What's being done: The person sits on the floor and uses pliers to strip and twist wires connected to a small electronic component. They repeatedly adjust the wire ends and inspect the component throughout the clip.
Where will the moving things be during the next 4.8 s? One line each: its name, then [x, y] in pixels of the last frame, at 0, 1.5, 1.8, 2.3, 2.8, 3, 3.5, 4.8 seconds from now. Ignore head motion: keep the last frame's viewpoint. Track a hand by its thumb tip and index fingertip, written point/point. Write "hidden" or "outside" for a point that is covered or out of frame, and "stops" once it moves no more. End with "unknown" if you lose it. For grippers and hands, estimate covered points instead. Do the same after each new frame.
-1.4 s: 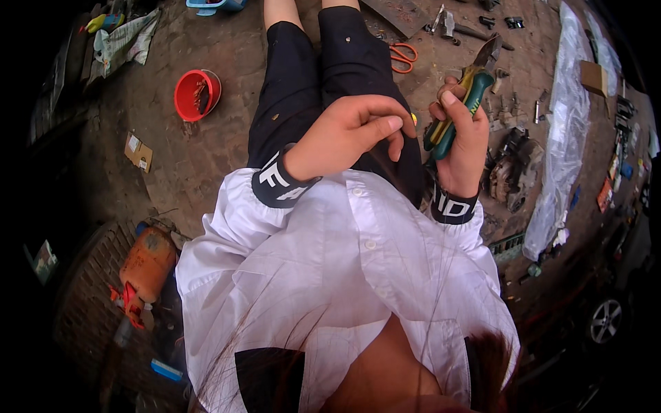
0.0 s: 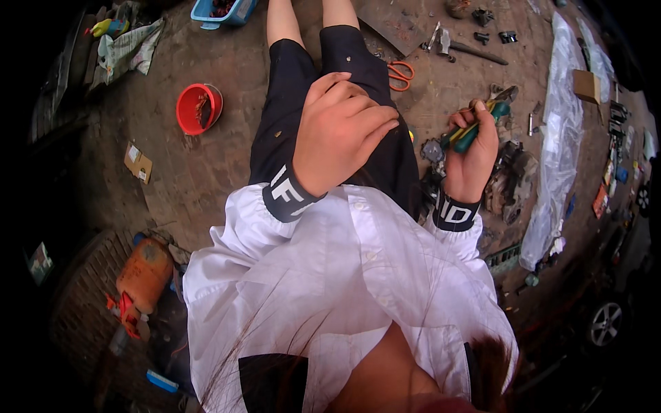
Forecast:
green and yellow pliers: [483, 117] [482, 121] [479, 120] [480, 121] [477, 122] [479, 117] [472, 109] [472, 110]
thin copper wire: hidden [387, 116] [424, 119] [420, 114] [413, 114] [405, 119] [408, 119] [416, 131]
left hand: [388, 123]/[389, 112] [358, 106]/[366, 94] [402, 120]/[410, 101] [401, 119]/[401, 109] [396, 115]/[396, 111] [389, 121]/[385, 119] [393, 131]/[397, 114] [402, 131]/[407, 127]
right hand: [480, 105]/[477, 107] [484, 108]/[478, 109] [483, 106]/[477, 111] [479, 107]/[475, 111] [476, 109]/[471, 110] [472, 107]/[467, 103] [437, 111]/[439, 106] [438, 111]/[435, 105]

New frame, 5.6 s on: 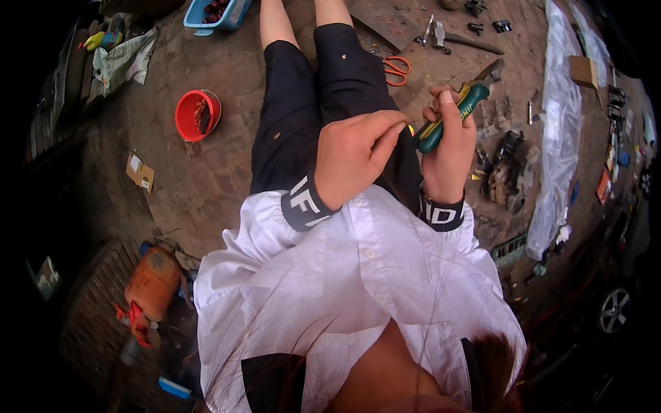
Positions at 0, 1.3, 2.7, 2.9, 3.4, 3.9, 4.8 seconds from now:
green and yellow pliers: [467, 99] [409, 136] [412, 122] stops
thin copper wire: [412, 122] [389, 85] [398, 79] [401, 77] [401, 79] [402, 80] [395, 79]
left hand: [393, 126]/[400, 116] [377, 93]/[379, 89] [389, 88]/[392, 82] [390, 85]/[394, 79] [390, 86]/[394, 82] [397, 82]/[407, 86] [388, 85]/[393, 84]
right hand: [442, 98]/[433, 92] [394, 176]/[395, 173] [402, 151]/[397, 150] [403, 147]/[396, 143] [404, 150]/[399, 141] [409, 142]/[399, 133] [401, 145]/[394, 127]

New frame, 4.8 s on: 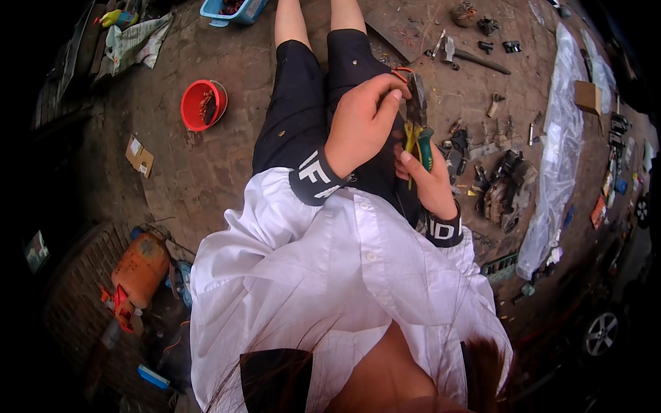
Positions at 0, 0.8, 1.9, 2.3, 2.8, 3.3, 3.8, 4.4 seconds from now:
green and yellow pliers: [419, 130] [413, 126] [485, 109] [494, 108] [487, 102] [487, 106] [494, 108] [480, 102]
thin copper wire: [404, 89] [401, 88] [404, 133] [406, 138] [405, 139] [414, 138] stops
left hand: [397, 93]/[401, 93] [393, 94]/[397, 92] [390, 137]/[398, 144] [386, 143]/[395, 149] [387, 149]/[395, 144] [402, 142]/[404, 149] stops
right hand: [403, 154]/[398, 136] [397, 143]/[394, 134] [463, 113]/[466, 102] [458, 110]/[467, 95] [450, 107]/[458, 94] [449, 112]/[462, 91] [458, 114]/[470, 94] [444, 114]/[454, 91]

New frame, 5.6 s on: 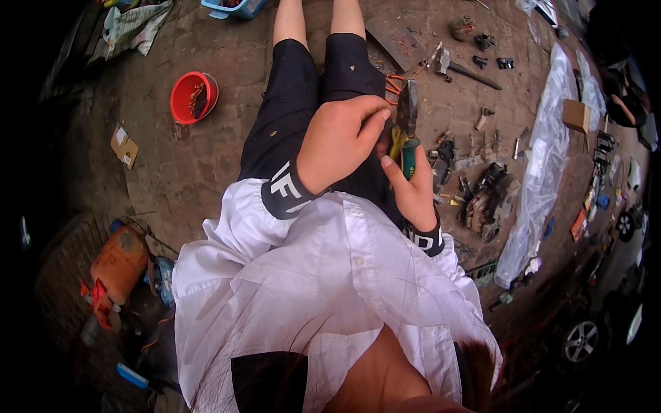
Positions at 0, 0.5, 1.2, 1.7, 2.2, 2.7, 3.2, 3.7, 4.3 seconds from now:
green and yellow pliers: [404, 139] [414, 131] [455, 114] [469, 123] [458, 136] [476, 143] [481, 141] [476, 138] [497, 149]
thin copper wire: [396, 102] [409, 96] [403, 137] [397, 124] [407, 143] [391, 133] [321, 134] [380, 128] [378, 136]
left hand: [383, 113]/[385, 111] [394, 125]/[398, 121] [389, 139]/[391, 141] [386, 131]/[386, 140] [395, 144]/[392, 150] [373, 134]/[367, 139] [278, 119]/[278, 125] [356, 137]/[362, 119] [355, 137]/[366, 151]
right hand: [385, 159]/[392, 137] [396, 147]/[396, 131] [434, 118]/[434, 105] [451, 123]/[453, 112] [433, 143]/[437, 129] [463, 137]/[468, 129] [470, 132]/[473, 127] [471, 135]/[471, 127] [496, 142]/[496, 135]

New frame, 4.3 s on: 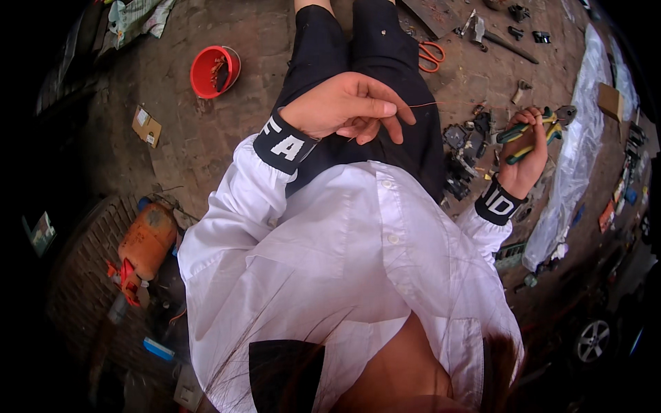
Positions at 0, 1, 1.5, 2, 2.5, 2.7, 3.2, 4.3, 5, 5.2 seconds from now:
green and yellow pliers: [540, 128] [449, 109] [432, 111] [431, 115] [423, 116] [432, 106] [424, 109] [451, 89] [445, 111] [444, 112]
thin copper wire: [419, 105] [416, 44] [426, 50] [424, 61] [413, 61] [417, 68] [412, 62] [418, 126] [406, 22] [410, 15]
left hand: [395, 106]/[407, 121] [410, 58]/[422, 60] [414, 69]/[417, 74] [417, 72]/[409, 78] [406, 84]/[399, 89] [412, 90]/[405, 96] [414, 74]/[412, 86] [417, 110]/[419, 106] [383, 33]/[389, 27] [375, 26]/[381, 18]
right hand: [539, 121]/[539, 113] [436, 126]/[432, 105] [417, 130]/[418, 112] [415, 134]/[411, 118] [408, 133]/[403, 119] [417, 122]/[412, 109] [411, 129]/[413, 110] [431, 110]/[431, 94] [439, 131]/[430, 109] [438, 133]/[429, 109]

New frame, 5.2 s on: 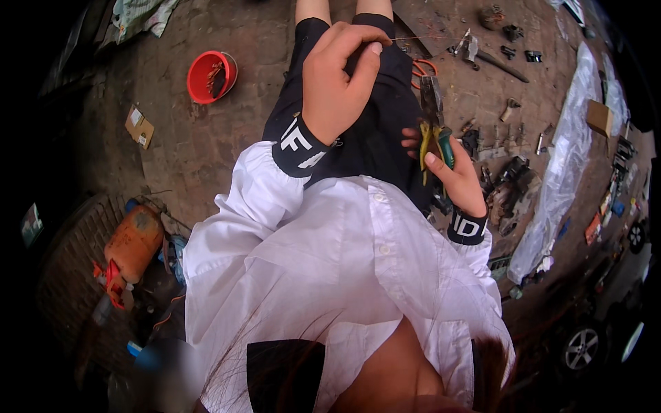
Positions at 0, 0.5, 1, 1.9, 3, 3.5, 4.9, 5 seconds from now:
green and yellow pliers: [434, 131] [421, 128] [422, 123] [475, 110] [447, 113] [448, 74] [462, 188] [460, 183]
thin copper wire: [408, 38] [411, 76] [418, 77] [432, 112] [392, 75] [373, 93] [459, 169] [452, 165]
left hand: [373, 47]/[380, 40] [403, 80]/[400, 81] [416, 89]/[413, 90] [411, 118]/[411, 120] [352, 97]/[359, 77] [349, 81]/[353, 68] [456, 141]/[463, 141] [455, 138]/[457, 140]
right hand: [427, 151]/[419, 128] [408, 150]/[413, 123] [422, 132]/[422, 114] [458, 110]/[461, 99] [439, 105]/[441, 108] [432, 72]/[439, 78] [455, 183]/[446, 166] [451, 183]/[441, 170]

